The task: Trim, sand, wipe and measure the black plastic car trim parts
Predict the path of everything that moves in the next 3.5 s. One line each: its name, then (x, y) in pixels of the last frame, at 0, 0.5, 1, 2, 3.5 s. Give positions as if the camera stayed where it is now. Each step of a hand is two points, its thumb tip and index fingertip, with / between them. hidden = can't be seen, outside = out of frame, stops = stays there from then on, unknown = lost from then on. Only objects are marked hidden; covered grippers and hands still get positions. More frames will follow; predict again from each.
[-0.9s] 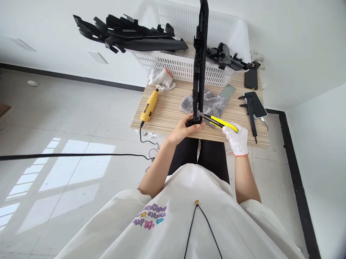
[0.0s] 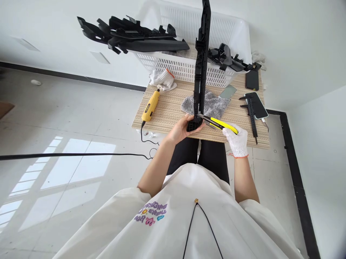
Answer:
long black plastic trim part: (201, 65) (201, 65) (199, 72) (198, 72) (200, 76)
left hand: (190, 112)/(200, 118) (190, 112)/(200, 118) (205, 119)/(199, 117) (196, 110)/(198, 112) (195, 114)/(199, 117)
right hand: (222, 130)/(221, 125) (219, 132)/(218, 128) (230, 124)/(231, 126) (220, 128)/(220, 125) (226, 123)/(224, 124)

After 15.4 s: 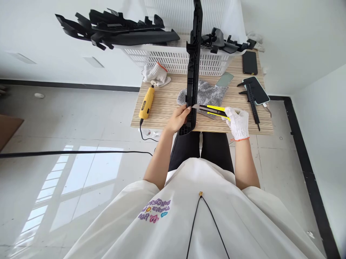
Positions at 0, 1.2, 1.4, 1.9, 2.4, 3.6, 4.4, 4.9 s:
long black plastic trim part: (193, 65) (193, 65) (194, 63) (193, 69) (193, 75) (193, 76) stops
yellow utility knife: (215, 111) (217, 108) (218, 107) (215, 111) (216, 111) (217, 108) (239, 95) (230, 103)
left hand: (193, 105)/(191, 112) (193, 105)/(189, 114) (193, 105)/(189, 114) (191, 108)/(187, 116) (189, 118)/(191, 110) (197, 110)/(191, 109) (197, 114)/(190, 110) (196, 114)/(190, 110)
right hand: (224, 107)/(224, 113) (226, 107)/(226, 111) (227, 108)/(227, 110) (226, 110)/(226, 112) (226, 111)/(225, 113) (225, 109)/(225, 112) (247, 103)/(247, 99) (227, 116)/(232, 104)

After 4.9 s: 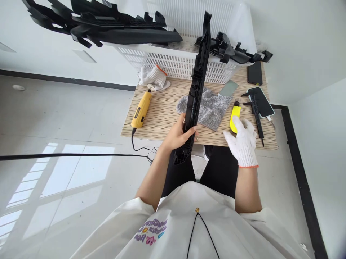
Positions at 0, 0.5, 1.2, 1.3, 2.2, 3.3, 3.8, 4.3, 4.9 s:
long black plastic trim part: (197, 88) (196, 94) (195, 96) (193, 101) (178, 101) (173, 93) (168, 97) (166, 100) (165, 96)
gray-green and white sanding pad: (228, 89) (228, 90) (228, 91) (228, 89) (170, 27) (161, 19) (163, 20) (158, 22) (164, 15)
left hand: (198, 127)/(191, 122) (197, 126)/(191, 121) (196, 124)/(190, 122) (192, 120)/(190, 120) (178, 111)/(178, 112) unknown

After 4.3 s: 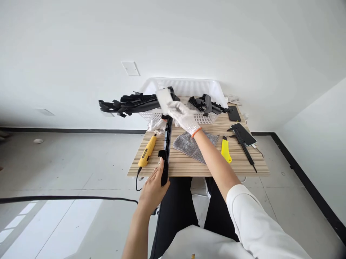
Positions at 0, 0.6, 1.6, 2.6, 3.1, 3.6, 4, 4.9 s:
gray-green and white sanding pad: (165, 100) (168, 97) (169, 109) (166, 103) (165, 107) (171, 102) (172, 103) hidden
left hand: (166, 176)/(161, 157) (168, 176)/(160, 158) (171, 170)/(168, 158) stops
right hand: (168, 109)/(169, 107) (169, 107)/(170, 107) (179, 116)/(179, 112) (172, 113)/(173, 111) (173, 113)/(174, 111) (171, 114)/(174, 104) (179, 98)/(179, 106) unknown

